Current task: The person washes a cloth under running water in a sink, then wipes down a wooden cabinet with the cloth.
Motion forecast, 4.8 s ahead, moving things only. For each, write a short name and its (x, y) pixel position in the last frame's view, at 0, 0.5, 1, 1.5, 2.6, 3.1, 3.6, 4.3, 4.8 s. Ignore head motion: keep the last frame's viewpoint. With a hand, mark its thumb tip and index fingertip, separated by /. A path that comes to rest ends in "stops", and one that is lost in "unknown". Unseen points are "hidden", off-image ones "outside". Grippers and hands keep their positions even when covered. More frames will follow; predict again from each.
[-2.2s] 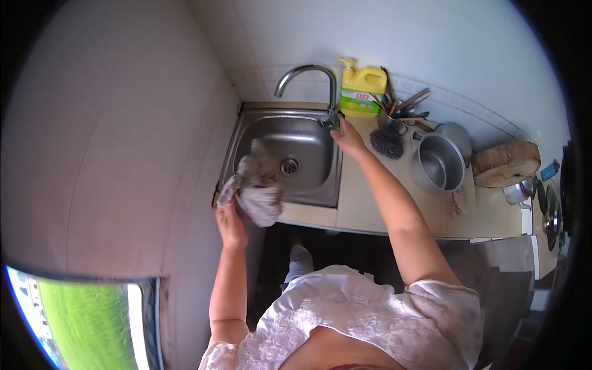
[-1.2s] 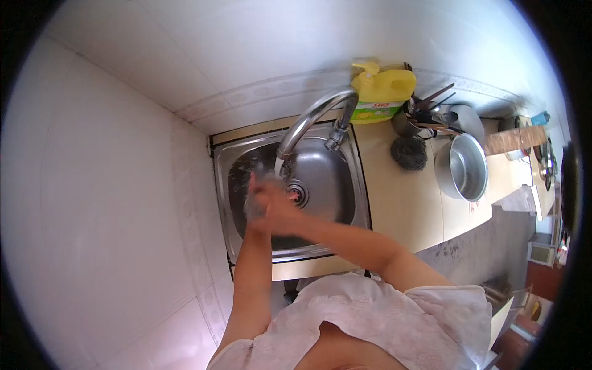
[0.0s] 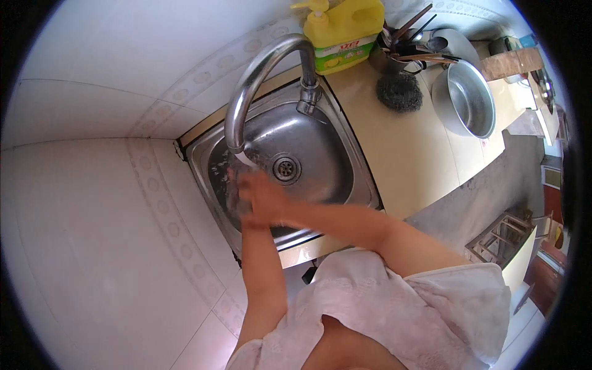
grey cloth: (237, 190) (244, 190) (261, 164) (266, 190) (270, 175) (232, 180) (249, 189) (241, 179) (243, 195)
left hand: (242, 173)/(249, 159) (239, 173)/(250, 162) (243, 179)/(256, 166) (242, 180)/(253, 169) (259, 176)/(265, 171) (201, 188)/(207, 174) (219, 185)/(214, 167) (181, 213)/(176, 202) (218, 198)/(213, 184)
right hand: (244, 201)/(246, 183) (248, 203)/(250, 186) (240, 182)/(244, 167) (257, 181)/(258, 174) (263, 172)/(266, 163) (253, 115)/(255, 114) (248, 148)/(242, 164) (284, 149)/(276, 120) (248, 148)/(243, 137)

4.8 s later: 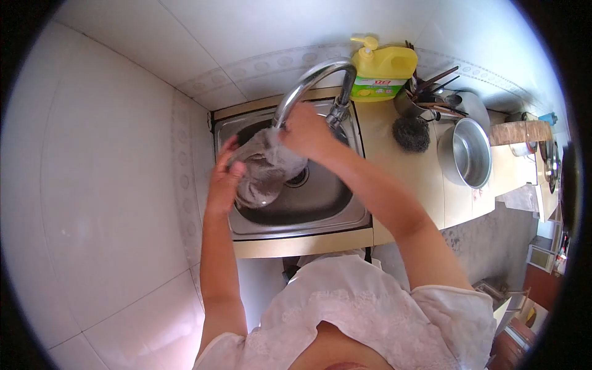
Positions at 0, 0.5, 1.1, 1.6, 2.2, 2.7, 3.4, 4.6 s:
grey cloth: (265, 166) (274, 162) (272, 148) (264, 150) (276, 151) (285, 171) (289, 179) (404, 227)
left hand: (244, 160)/(243, 150) (268, 155)/(257, 132) (241, 137)/(265, 123) (267, 129)/(264, 123) (278, 158)/(270, 145) (278, 171)/(271, 165) (293, 159)/(292, 167) (401, 221)/(401, 205)
right hand: (283, 131)/(282, 122) (290, 138)/(272, 148) (299, 131)/(256, 133) (263, 165)/(272, 150) (318, 143)/(324, 132) (293, 148)/(292, 143) (279, 215)/(283, 210) (417, 228)/(417, 219)

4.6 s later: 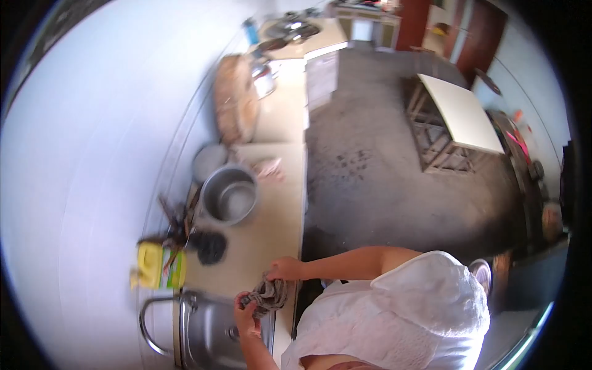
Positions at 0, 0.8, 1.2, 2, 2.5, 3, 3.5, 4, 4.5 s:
grey cloth: (266, 294) (447, 131) (486, 132) (542, 160) (558, 174) hidden hidden hidden hidden
left hand: (254, 302)/(245, 296) (436, 131)/(440, 135) (481, 125)/(484, 122) (540, 149)/(543, 147) (555, 171)/(560, 171) (562, 178)/(564, 177) unknown
right hand: (272, 281)/(269, 274) (459, 144)/(459, 136) (482, 148)/(489, 150) (544, 175)/(548, 176) (559, 183)/(560, 179) unknown

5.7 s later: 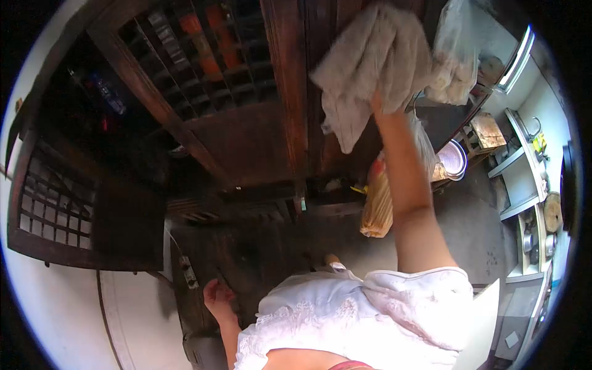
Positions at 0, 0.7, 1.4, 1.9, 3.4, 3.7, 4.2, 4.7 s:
grey cloth: (372, 67) (303, 78) (262, 126) (245, 186) (203, 166) (205, 188) (108, 118) (164, 136)
left hand: (221, 289)/(217, 282) (223, 307)/(218, 301) (249, 212)/(247, 195) (222, 181)/(228, 167) (213, 156)/(209, 151) (209, 178)/(210, 179) (134, 115)/(130, 97) (160, 137)/(154, 122)
right hand: (358, 64)/(370, 47) (257, 104)/(256, 70) (275, 152)/(266, 143) (295, 197)/(282, 198) (306, 75)/(300, 78) (308, 73)/(302, 77) (138, 89)/(110, 67) (176, 117)/(173, 114)

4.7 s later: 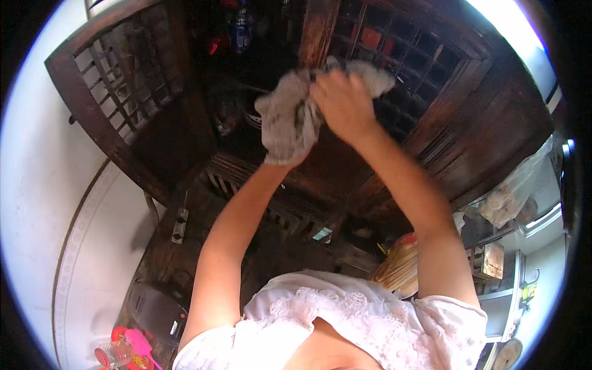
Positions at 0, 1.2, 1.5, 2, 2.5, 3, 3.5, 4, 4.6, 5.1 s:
grey cloth: (301, 106) (423, 133) (420, 123) (405, 107) (421, 178) (457, 226) (501, 281) (515, 316) (483, 118) (482, 253)
wooden lattice cabinet door: (379, 111) (362, 105) (362, 105) (355, 108) (382, 155) (450, 244) (461, 245) (425, 234) (448, 219) (426, 214)
left hand: (294, 103)/(301, 89) (309, 42)/(300, 32) (315, 18)/(318, 23) (314, 27)/(310, 33) (381, 161)/(348, 114) (474, 286)/(464, 260) (467, 319)/(469, 251) (429, 292)/(417, 204) (446, 306)/(441, 242) (422, 277)/(411, 218)
right hand: (324, 101)/(323, 97) (442, 84)/(455, 70) (444, 82)/(451, 76) (436, 81)/(448, 61) (465, 129)/(470, 102) (485, 182)/(488, 156) (490, 292)/(504, 278) unknown

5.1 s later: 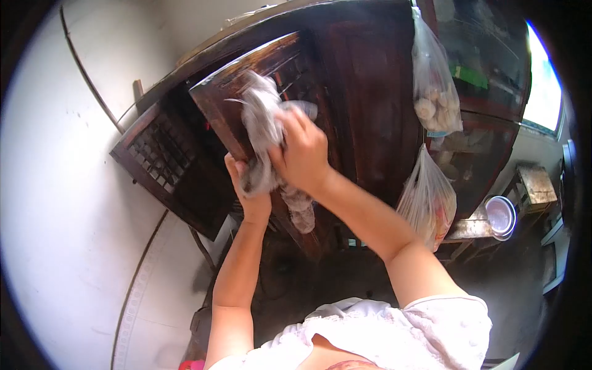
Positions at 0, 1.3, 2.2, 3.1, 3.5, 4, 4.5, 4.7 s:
grey cloth: (268, 139) (304, 176) (311, 160) (304, 153) (304, 165) (292, 173) (303, 191) (292, 185)
left hand: (239, 165)/(241, 150) (240, 164)/(245, 148) (245, 166)/(249, 149) (243, 164)/(248, 150) (252, 166)/(253, 150) (247, 166)/(251, 151) (246, 166)/(248, 149) (240, 164)/(245, 150)
right hand: (270, 141)/(276, 120) (294, 125)/(284, 110) (311, 109)/(304, 102) (306, 145)/(297, 125) (306, 157)/(297, 134) (294, 171)/(282, 153) (303, 194)/(294, 173) (298, 187)/(286, 166)

